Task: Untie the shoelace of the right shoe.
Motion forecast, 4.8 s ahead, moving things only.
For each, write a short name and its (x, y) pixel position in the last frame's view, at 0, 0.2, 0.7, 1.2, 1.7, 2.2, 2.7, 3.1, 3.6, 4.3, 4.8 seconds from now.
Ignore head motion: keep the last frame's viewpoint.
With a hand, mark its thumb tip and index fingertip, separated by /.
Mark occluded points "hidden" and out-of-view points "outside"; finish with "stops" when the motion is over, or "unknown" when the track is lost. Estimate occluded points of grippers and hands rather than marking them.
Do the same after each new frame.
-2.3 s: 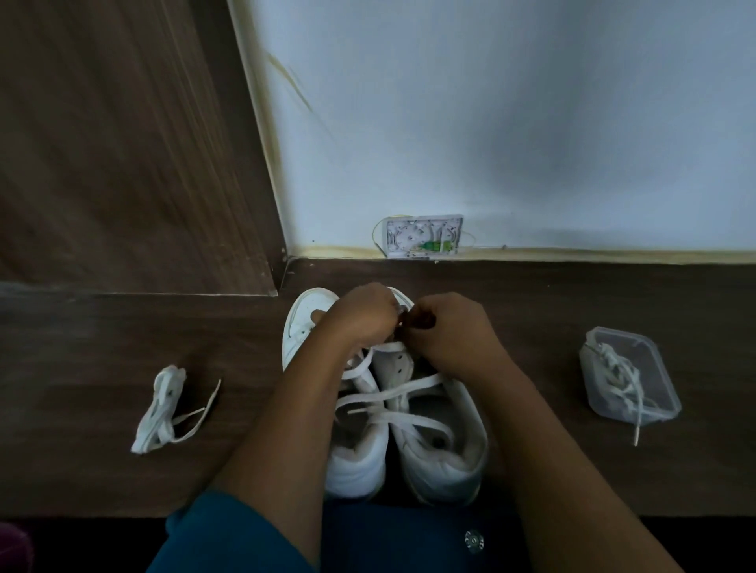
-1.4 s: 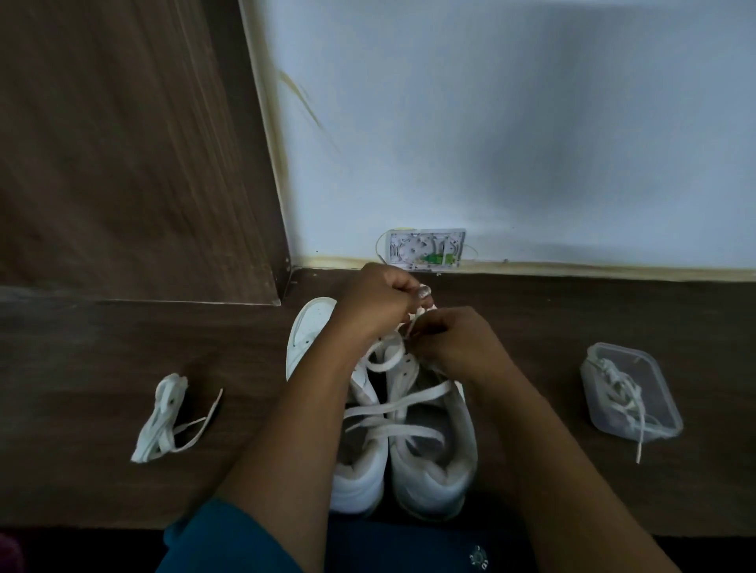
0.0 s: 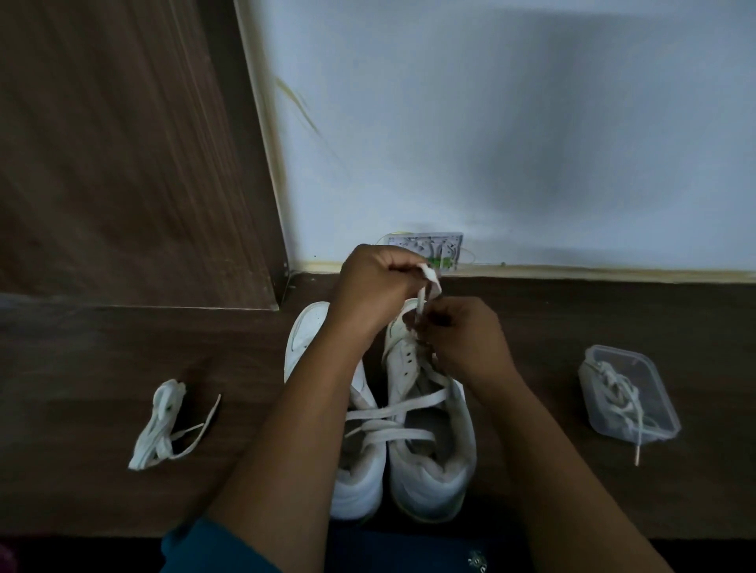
white shoelace: (428, 284) (444, 280) (416, 287) (411, 416) (407, 417) (411, 429) (409, 429) (435, 285) (414, 291) (433, 325) (453, 299)
white sneaker, right foot: (429, 425) (428, 417) (430, 417) (430, 425) (430, 419) (445, 423) stops
left hand: (418, 277)/(436, 268) (415, 320)/(437, 315) (419, 260)/(434, 268) (423, 334)/(432, 332) (411, 320)/(417, 330) (441, 342)/(440, 338) (424, 310)/(433, 307) (446, 324)/(453, 306) (441, 288)/(453, 301) (422, 336)/(428, 322) (449, 329)/(449, 328)
right hand: (411, 322)/(408, 331) (445, 275)/(432, 277) (445, 299)/(432, 297) (425, 342)/(428, 339) (429, 332)/(424, 332) (439, 316)/(432, 319) (443, 328)/(451, 308) (443, 301)/(453, 286) (460, 351)/(446, 342) (456, 336)/(452, 333) (462, 312)/(462, 294)

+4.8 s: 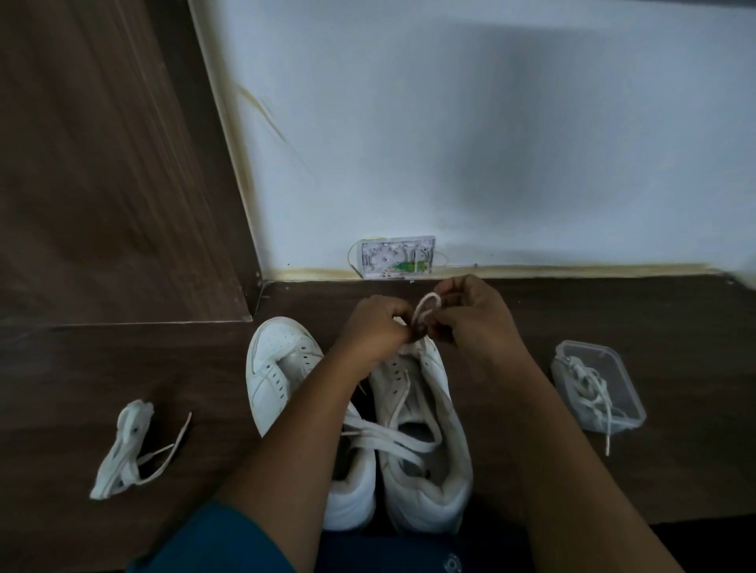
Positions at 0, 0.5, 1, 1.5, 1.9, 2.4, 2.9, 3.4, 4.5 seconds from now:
white shoelace: (425, 302) (427, 296) (438, 279) (420, 305) (348, 332) (401, 341) (395, 428) (379, 428) (414, 300)
left hand: (423, 332)/(423, 331) (424, 341)/(434, 331) (409, 326)/(426, 309) (411, 292)/(424, 285) (343, 299)/(319, 269) (399, 353)/(394, 351) (398, 321)/(413, 316) (386, 347)/(395, 345) (395, 326)/(410, 340)
right hand: (435, 315)/(434, 297) (432, 293)/(435, 286) (464, 269)/(464, 266) (420, 290)/(425, 257) (414, 348)/(395, 346) (415, 341)/(407, 337) (394, 349)/(409, 359) (402, 326)/(400, 337) (440, 267)/(439, 274)

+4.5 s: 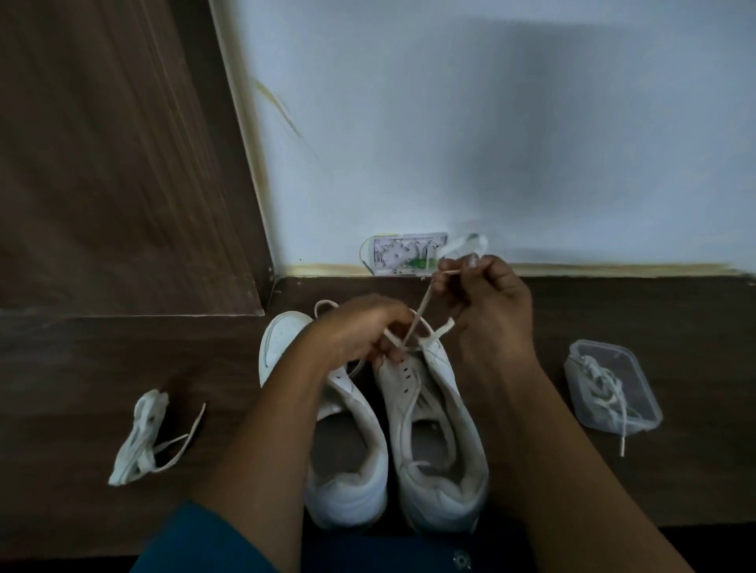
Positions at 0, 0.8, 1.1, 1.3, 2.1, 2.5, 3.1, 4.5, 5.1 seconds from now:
white shoelace: (428, 295) (428, 271) (418, 327) (420, 326) (414, 337) (413, 321) (415, 322) (429, 327) (434, 325)
left hand: (408, 322)/(423, 336) (429, 283)/(440, 288) (412, 346)/(405, 339) (410, 343)/(415, 332) (394, 344)/(410, 342) (419, 346)/(424, 344) (413, 325)/(408, 318) (406, 329)/(409, 328) (413, 324)/(428, 334)
right hand: (454, 263)/(454, 270) (427, 297)/(451, 251) (422, 345)/(418, 334) (424, 343)/(425, 332) (432, 348)/(425, 337) (415, 320)/(411, 315) (429, 328)/(424, 330) (433, 342)/(426, 340) (442, 338)/(434, 336)

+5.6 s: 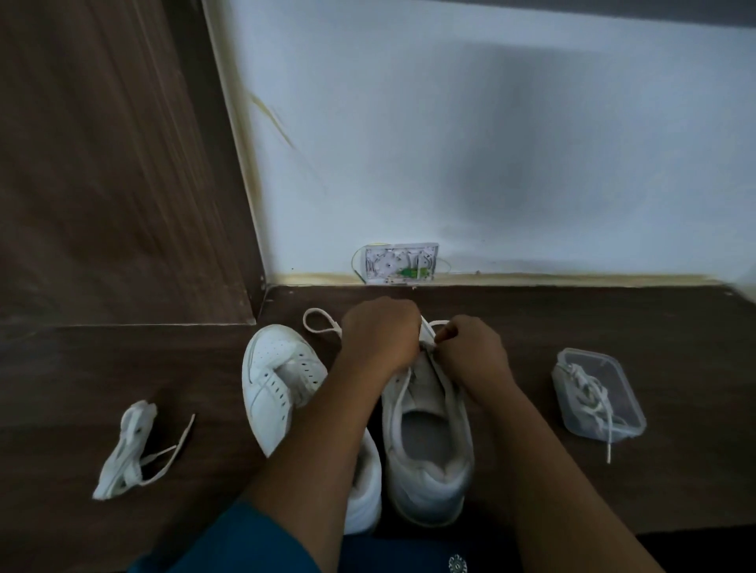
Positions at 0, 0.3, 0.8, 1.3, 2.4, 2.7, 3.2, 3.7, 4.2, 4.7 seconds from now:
white shoelace: (425, 331) (427, 334) (421, 329) (385, 325) (390, 346) (370, 361) (359, 379) (405, 326) (418, 333) (429, 312)
left hand: (410, 335)/(407, 329) (409, 340)/(409, 339) (425, 341)/(422, 316) (408, 275)/(400, 269) (376, 344)/(377, 347) (393, 326)/(395, 340) (368, 334)/(399, 334) (403, 336)/(391, 343) (447, 291)/(453, 307) (420, 286)/(439, 286)
right hand: (440, 343)/(435, 340) (439, 348)/(436, 342) (437, 345)/(435, 340) (438, 346)/(433, 342) (404, 350)/(395, 347) (396, 353)/(389, 348) (417, 341)/(407, 339) (406, 352)/(398, 341) (411, 337)/(409, 350) (417, 340)/(404, 323)

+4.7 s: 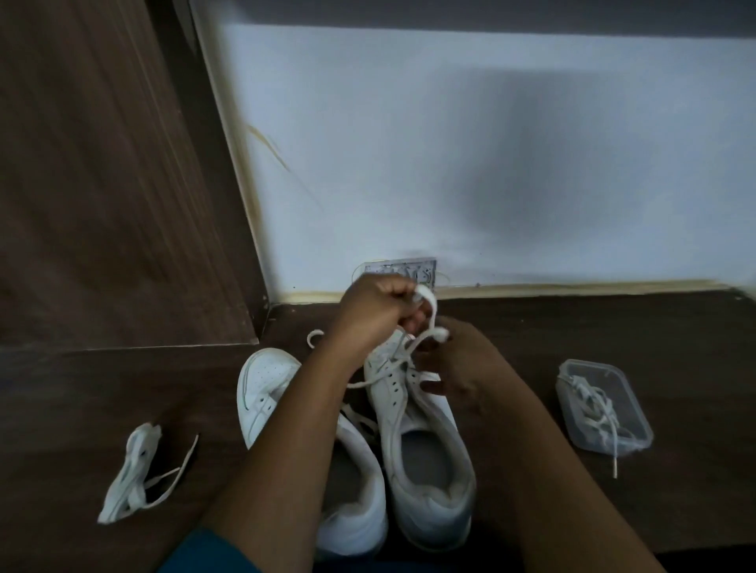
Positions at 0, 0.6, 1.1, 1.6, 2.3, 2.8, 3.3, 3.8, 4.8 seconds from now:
white shoelace: (423, 328) (413, 335) (389, 213) (400, 356) (400, 323) (361, 324) (335, 306) (396, 296) (287, 317)
white sneaker, right foot: (421, 439) (423, 444) (421, 443) (424, 445) (421, 441) (420, 450) (406, 448) stops
left hand: (413, 303)/(432, 302) (398, 330)/(412, 339) (431, 160)/(446, 188) (394, 362)/(404, 350) (410, 309)/(420, 325) (364, 307)/(360, 324) (324, 246)/(325, 258) (409, 292)/(407, 295) (275, 261)/(295, 257)
right hand: (414, 356)/(401, 339) (416, 349)/(404, 333) (400, 340)/(390, 359) (415, 347)/(402, 353) (423, 328)/(411, 329) (357, 355)/(357, 349) (346, 354)/(347, 365) (405, 311)/(404, 298) (334, 328)/(329, 344)

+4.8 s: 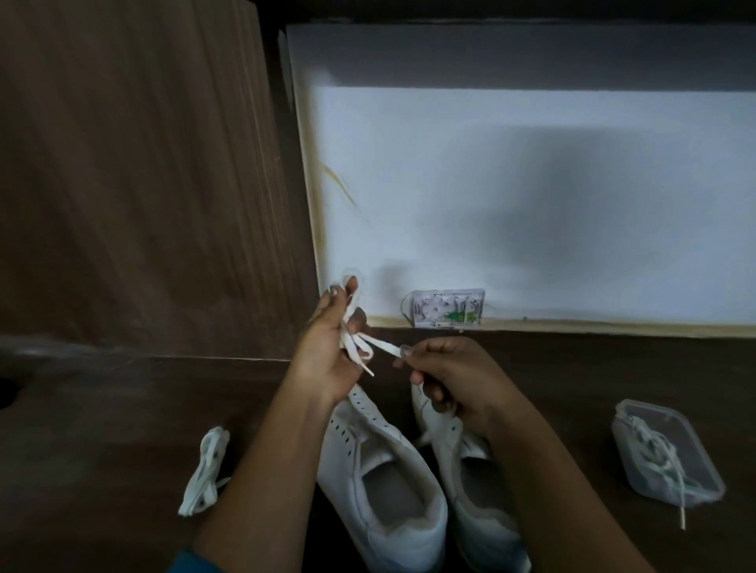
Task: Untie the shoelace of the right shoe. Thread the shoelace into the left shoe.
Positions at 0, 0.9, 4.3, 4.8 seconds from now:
white shoelace: (358, 338) (403, 352) hidden hidden
left hand: (348, 287)/(368, 284) (416, 321)/(427, 333) unknown
right hand: (400, 351)/(396, 365) (416, 328)/(409, 322) (251, 372)/(245, 397) (582, 376)/(557, 399)

